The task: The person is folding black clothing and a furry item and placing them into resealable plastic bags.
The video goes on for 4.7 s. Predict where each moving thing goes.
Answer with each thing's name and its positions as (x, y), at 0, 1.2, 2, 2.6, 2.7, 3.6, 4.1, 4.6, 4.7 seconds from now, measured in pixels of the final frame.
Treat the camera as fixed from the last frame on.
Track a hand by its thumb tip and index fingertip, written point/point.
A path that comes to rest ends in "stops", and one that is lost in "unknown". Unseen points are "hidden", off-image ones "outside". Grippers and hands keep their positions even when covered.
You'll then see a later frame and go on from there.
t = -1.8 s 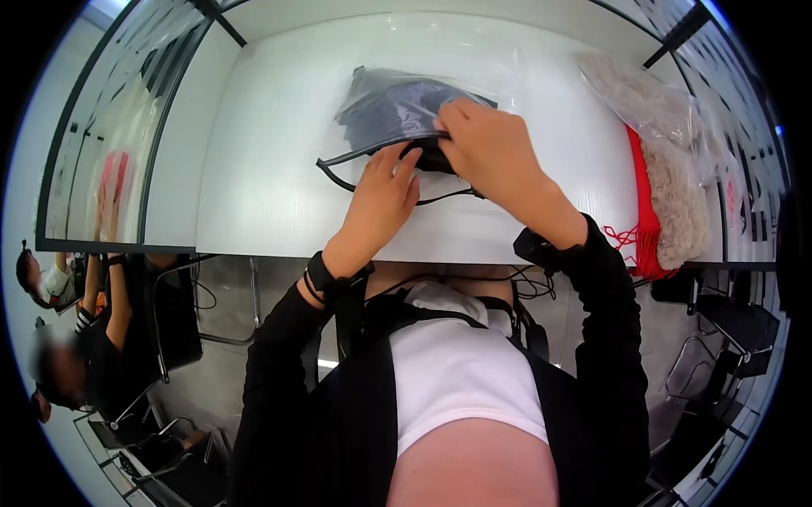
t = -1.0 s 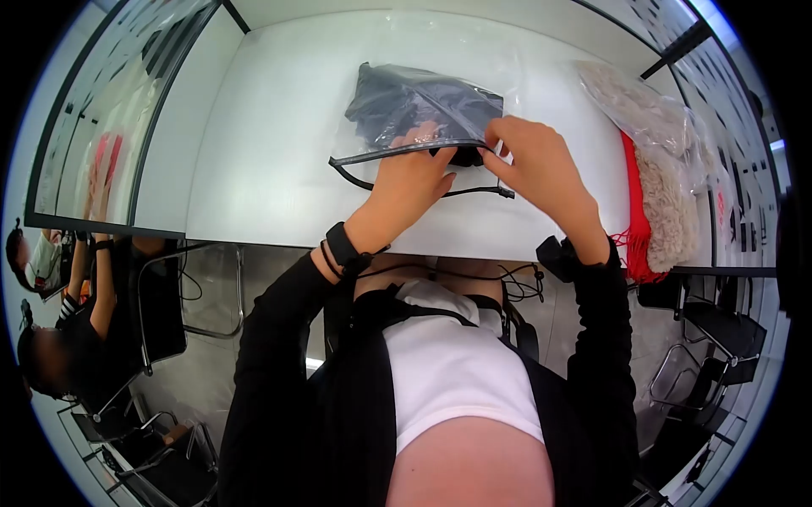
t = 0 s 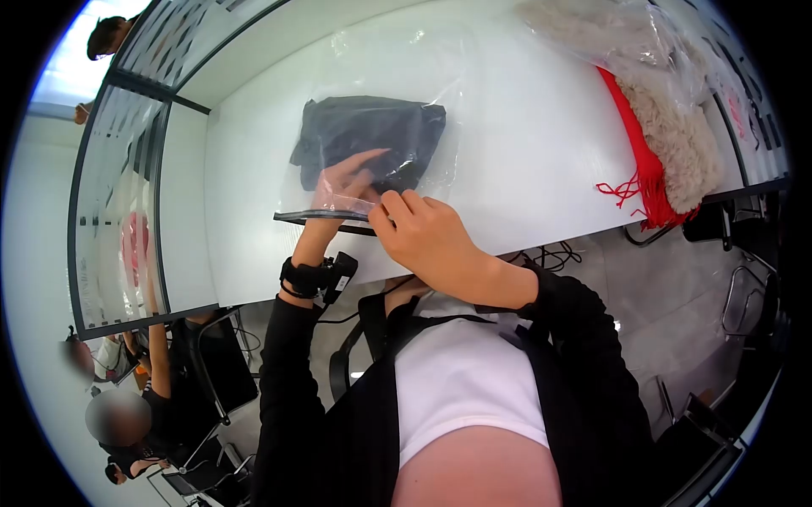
folded black clothing: (370, 137) (373, 143) (380, 131) (383, 129) (383, 129) (392, 123) (393, 129) (398, 123) (395, 111)
left hand: (369, 174)/(384, 155) (365, 170)/(360, 143) (385, 172)/(384, 136) (384, 167)/(373, 130) (384, 163)/(372, 126) (436, 72)/(409, 41) (451, 111)/(453, 71) (438, 106)/(439, 71) (420, 139)/(421, 101)
right hand: (399, 223)/(394, 220) (396, 231)/(386, 220) (352, 187)/(337, 170) (349, 189)/(333, 173) (345, 188)/(330, 174) (317, 209)/(297, 198) (336, 216)/(325, 203) (370, 219)/(364, 184) (408, 156)/(405, 120)

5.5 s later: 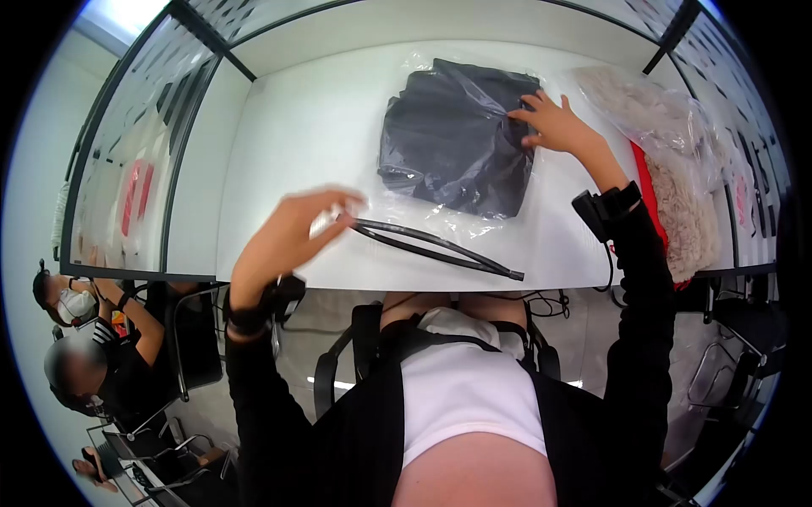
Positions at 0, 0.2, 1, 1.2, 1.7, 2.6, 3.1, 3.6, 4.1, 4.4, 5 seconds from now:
left hand: (356, 219)/(362, 199) (386, 186)/(384, 146) (369, 233)/(372, 215) (393, 241)/(391, 219) (544, 268)/(553, 259) (536, 267)/(537, 265) (403, 263)/(405, 261) (368, 269)/(367, 264) (436, 218)/(448, 158) (437, 228)/(448, 161) (453, 135)/(451, 76)
right hand: (514, 144)/(502, 113) (436, 156)/(426, 121) (463, 234)/(473, 218) (561, 233)/(562, 243) (556, 253)/(553, 266) (551, 248)/(550, 265) (554, 246)/(554, 266) (554, 249)/(557, 268) (477, 217)/(463, 154) (475, 221)/(463, 156) (463, 138)/(457, 80)

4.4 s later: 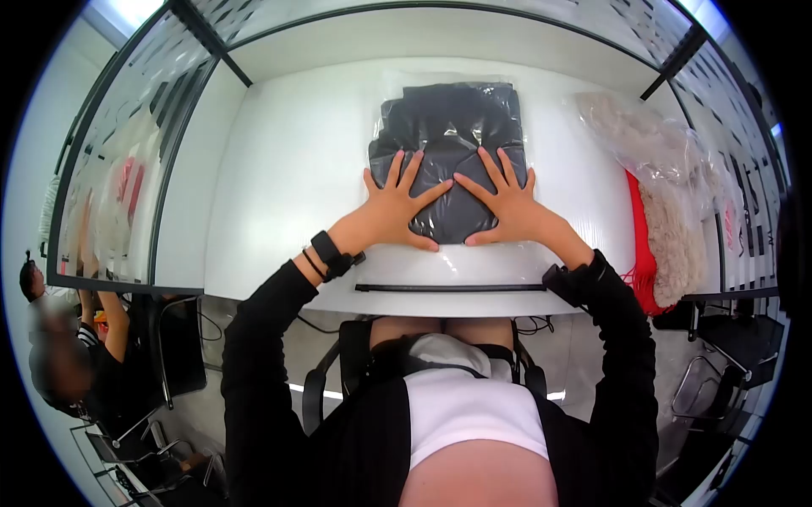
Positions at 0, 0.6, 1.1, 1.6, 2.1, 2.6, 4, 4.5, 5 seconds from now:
folded black clothing: (448, 158) (448, 158) (448, 158) (448, 158) (439, 156) (305, 131) (296, 142) stops
clear bag with black zipper: (449, 181) (449, 181) (449, 181) (449, 181) (443, 180) (307, 147) (284, 150) stops
beige furry scarf: (672, 241) (672, 241) (672, 241) (672, 241) (672, 241) (672, 241) (691, 249) (600, 193) (494, 166)
left hand: (432, 252)/(446, 186) (452, 158)/(454, 98) (453, 158)/(446, 102) (458, 169)/(454, 116) (438, 282)/(461, 217) (291, 227)/(303, 168) (340, 233)/(351, 192) (479, 249)/(496, 192) (367, 217)/(367, 190)
right hand: (470, 247)/(461, 180) (462, 163)/(459, 102) (461, 163)/(460, 105) (466, 158)/(468, 108) (476, 218)/(471, 160) (359, 191)/(346, 154) (705, 282)/(727, 254) (673, 252)/(680, 183) (583, 179)/(581, 159)

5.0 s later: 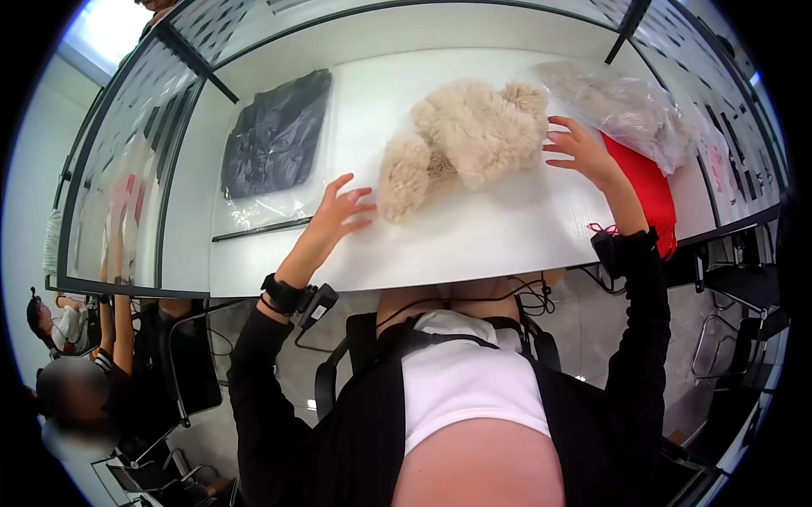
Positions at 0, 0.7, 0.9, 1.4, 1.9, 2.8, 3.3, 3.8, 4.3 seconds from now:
beige furry scarf: (467, 137) (438, 132) (444, 140) (468, 163) (474, 174) (454, 174) (447, 180) (264, 117) (255, 155)
left hand: (354, 192)/(353, 174) (430, 186)/(413, 141) (399, 162)/(397, 133) (370, 142)/(384, 145) (398, 171)/(402, 173) (344, 149)/(351, 153) (339, 168)/(336, 132) (217, 195)/(219, 185) (245, 189)/(217, 183)
right hand: (550, 132)/(548, 119) (477, 136)/(481, 116) (499, 136)/(497, 120) (572, 130)/(565, 102) (556, 153)/(552, 127) (559, 147)/(563, 133) (545, 167)/(555, 138) (430, 10)/outside (646, 159)/(661, 130)

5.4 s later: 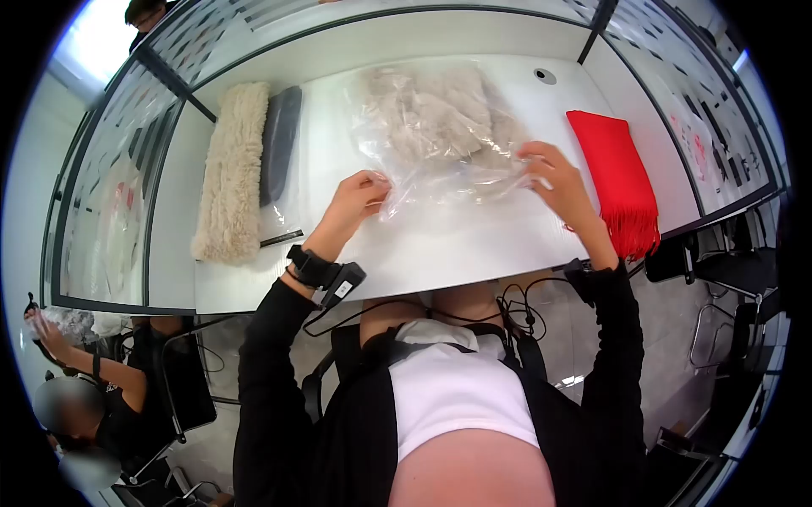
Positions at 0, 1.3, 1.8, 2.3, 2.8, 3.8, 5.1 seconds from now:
beige furry scarf: (434, 117) (416, 144) (427, 134) (432, 137) (436, 123) (436, 165) (408, 139)
clear plastic bag: (434, 139) (413, 156) (423, 146) (428, 150) (451, 141) (453, 191) (413, 162)
left hand: (383, 184)/(384, 186) (412, 279)/(415, 283) (446, 242)/(451, 234) (484, 244)/(493, 236) (531, 144)/(533, 132) (396, 267)/(391, 271) (293, 215)/(294, 228)
right hand: (530, 181)/(532, 171) (547, 118)/(527, 98) (485, 231)/(477, 247) (502, 226)/(503, 248) (517, 223)/(504, 211) (455, 279)/(460, 270) (531, 221)/(536, 223)

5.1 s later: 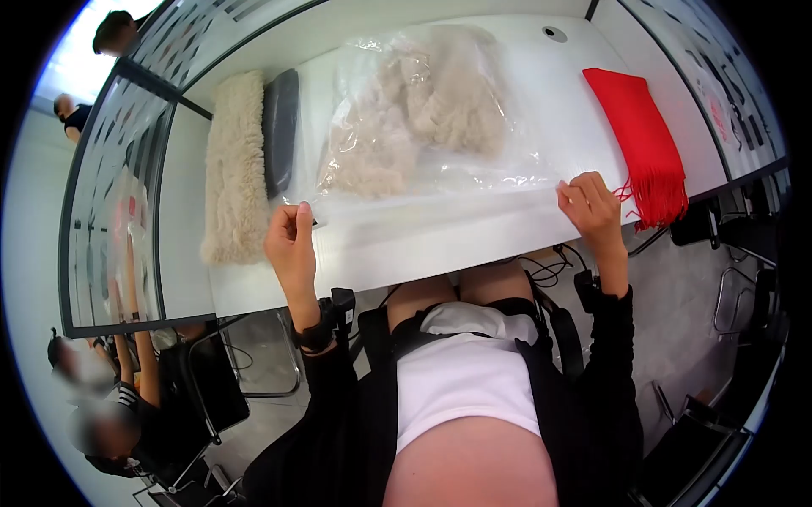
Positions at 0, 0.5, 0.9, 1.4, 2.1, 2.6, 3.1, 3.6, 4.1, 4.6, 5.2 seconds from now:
beige furry scarf: (419, 108) (406, 112) (406, 112) (386, 114) (405, 182) (355, 179) (383, 182) (377, 166) (368, 194) (383, 177) (376, 182)
clear plastic bag: (429, 133) (427, 139) (427, 130) (397, 119) (507, 112) (600, 56) (576, 46) stops
left hand: (301, 205)/(304, 219) (414, 257)/(414, 233) (404, 219)/(397, 185) (408, 164)/(385, 138) (347, 185)/(355, 160) (295, 230)/(281, 215) (346, 285)/(350, 252) (331, 264)/(318, 257) (325, 293)/(316, 283) (319, 256)/(300, 252) (225, 238)/(215, 231)
right hand: (561, 189)/(567, 192) (488, 59)/(492, 40) (455, 35)/(481, 22) (476, 65)/(489, 69) (574, 26)/(577, 38) (665, 42)/(684, 48) (452, 178)/(450, 148) (412, 61)/(410, 50) (394, 94)/(407, 83) (424, 73)/(431, 48) (429, 101)/(418, 74)

